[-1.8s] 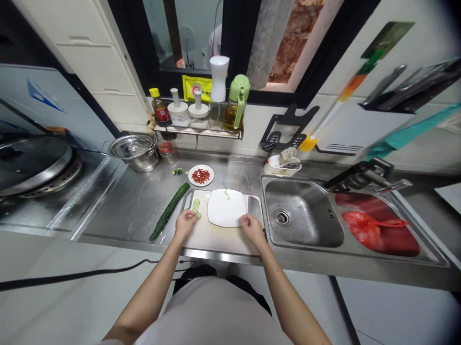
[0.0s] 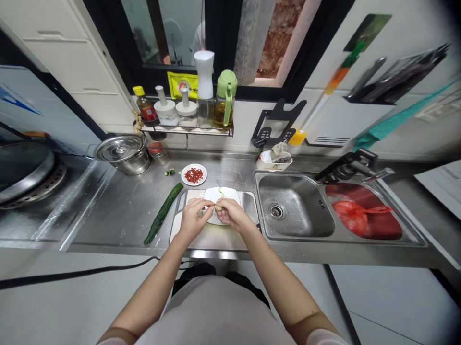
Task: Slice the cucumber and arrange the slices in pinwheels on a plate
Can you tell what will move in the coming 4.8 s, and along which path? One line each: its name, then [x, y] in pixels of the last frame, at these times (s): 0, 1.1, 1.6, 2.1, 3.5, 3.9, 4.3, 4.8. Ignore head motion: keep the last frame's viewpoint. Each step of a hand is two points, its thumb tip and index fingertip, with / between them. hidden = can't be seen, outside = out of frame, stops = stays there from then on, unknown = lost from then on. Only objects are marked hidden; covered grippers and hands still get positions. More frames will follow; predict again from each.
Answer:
thin cucumber slice: [217, 207] [219, 215] [220, 208] [223, 195] stops
left hand: [214, 208]/[216, 207] [219, 212]/[219, 208] [221, 207]/[219, 202] [221, 198]/[220, 195] [220, 192]/[219, 191] stops
right hand: [217, 205]/[218, 207] [220, 215]/[222, 217] [220, 207]/[224, 211] [226, 195]/[225, 195] [226, 190]/[226, 189] [228, 190]/[228, 190] [228, 191]/[228, 190] [227, 193]/[228, 193]

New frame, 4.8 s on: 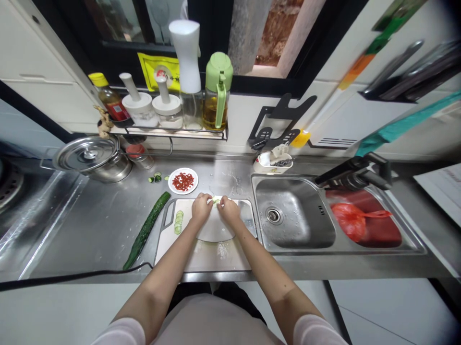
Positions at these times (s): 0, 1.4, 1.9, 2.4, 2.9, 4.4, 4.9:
thin cucumber slice: hidden hidden hidden [175, 232] [179, 228] [208, 227] [208, 229]
left hand: [211, 200]/[212, 198] [186, 234]/[186, 229] [175, 238]/[172, 231] [175, 234]/[171, 230] [180, 228]/[179, 226] [208, 229]/[206, 223] [207, 229]/[207, 226]
right hand: [220, 203]/[221, 203] [228, 230]/[228, 233] [233, 237]/[233, 239] [234, 237]/[234, 240] [229, 236]/[229, 239] [207, 226]/[210, 228] [208, 226]/[210, 230]

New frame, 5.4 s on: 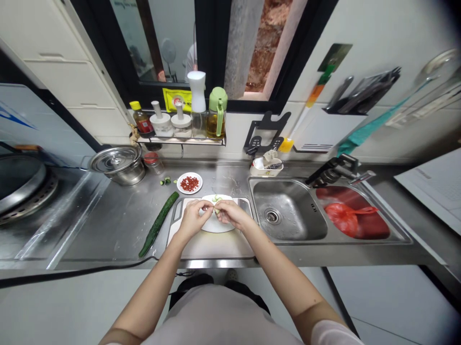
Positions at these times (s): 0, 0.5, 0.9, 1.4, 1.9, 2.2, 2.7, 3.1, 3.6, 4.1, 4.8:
thin cucumber slice: [215, 210] [217, 210] [220, 212] [225, 212] [230, 214] stops
left hand: [211, 208]/[213, 208] [213, 209]/[215, 209] [219, 209]/[218, 208] [226, 210]/[222, 204] [228, 215]/[228, 209] [227, 213]/[229, 208] [228, 211]/[231, 210] stops
right hand: [215, 208]/[216, 210] [216, 208]/[216, 209] [220, 211]/[222, 213] [226, 211]/[228, 214] [232, 216]/[232, 218] stops

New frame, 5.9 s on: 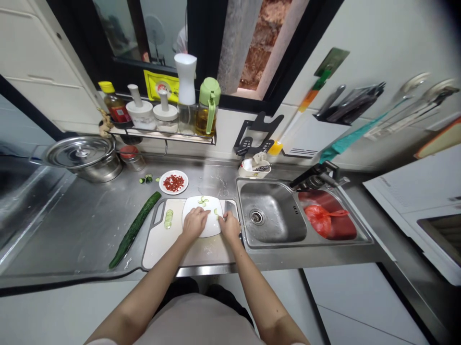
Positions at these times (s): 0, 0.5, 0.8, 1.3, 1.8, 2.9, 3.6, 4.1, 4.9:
thin cucumber slice: hidden hidden hidden hidden [166, 225] [186, 215] [199, 211] [202, 211] [202, 214]
left hand: [205, 215]/[210, 211] [207, 217]/[216, 214] [207, 217]/[216, 214] [190, 222]/[193, 216] [164, 229]/[160, 226] [185, 215]/[181, 212] [197, 209]/[197, 208] [197, 210]/[200, 210] [199, 215]/[202, 213]
right hand: [221, 216]/[224, 216] [220, 217]/[224, 217] [220, 217]/[224, 217] [227, 217]/[227, 218] [229, 226]/[228, 227] [204, 215]/[205, 216] [199, 209]/[201, 212] [203, 209]/[203, 212] [203, 212]/[203, 215]

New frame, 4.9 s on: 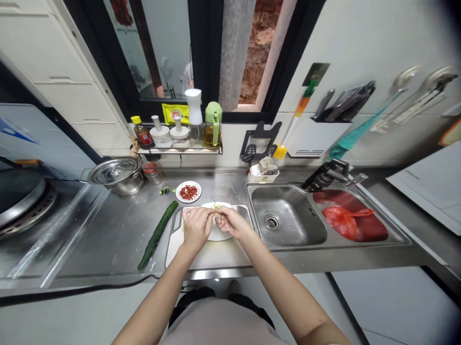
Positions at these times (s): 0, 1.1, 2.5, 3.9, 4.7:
thin cucumber slice: [215, 214] [216, 218] [228, 217] stops
left hand: [213, 215]/[215, 213] [216, 216]/[212, 206] [225, 219]/[225, 217] [228, 218]/[226, 217] [229, 217]/[227, 219]
right hand: [216, 211]/[217, 214] [217, 217]/[217, 220] [230, 216]/[234, 219] [235, 217]/[235, 215] [234, 217]/[237, 216]

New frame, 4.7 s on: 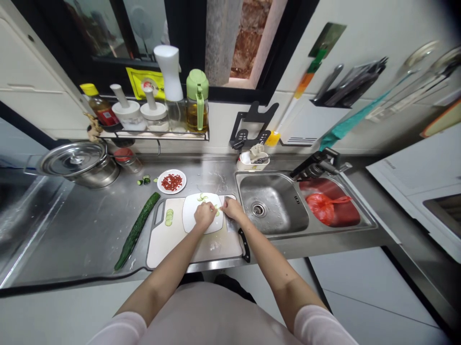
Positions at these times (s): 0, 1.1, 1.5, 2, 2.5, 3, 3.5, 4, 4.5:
thin cucumber slice: hidden [168, 221] [168, 221] [168, 220] [172, 220] [186, 215] [188, 208] [191, 210] [193, 213]
left hand: [216, 209]/[214, 210] [174, 226]/[174, 223] [165, 226]/[163, 222] [169, 220]/[166, 221] [173, 216]/[171, 216] [187, 210]/[186, 206] [190, 208]/[190, 204] [190, 209]/[192, 208] [191, 210]/[194, 211]
right hand: [221, 208]/[224, 207] [228, 220]/[228, 220] [225, 225]/[224, 226] [226, 233]/[226, 233] [216, 233]/[216, 235] [191, 211]/[191, 211] [191, 206]/[193, 208] [193, 209]/[195, 213] [197, 209]/[197, 213]

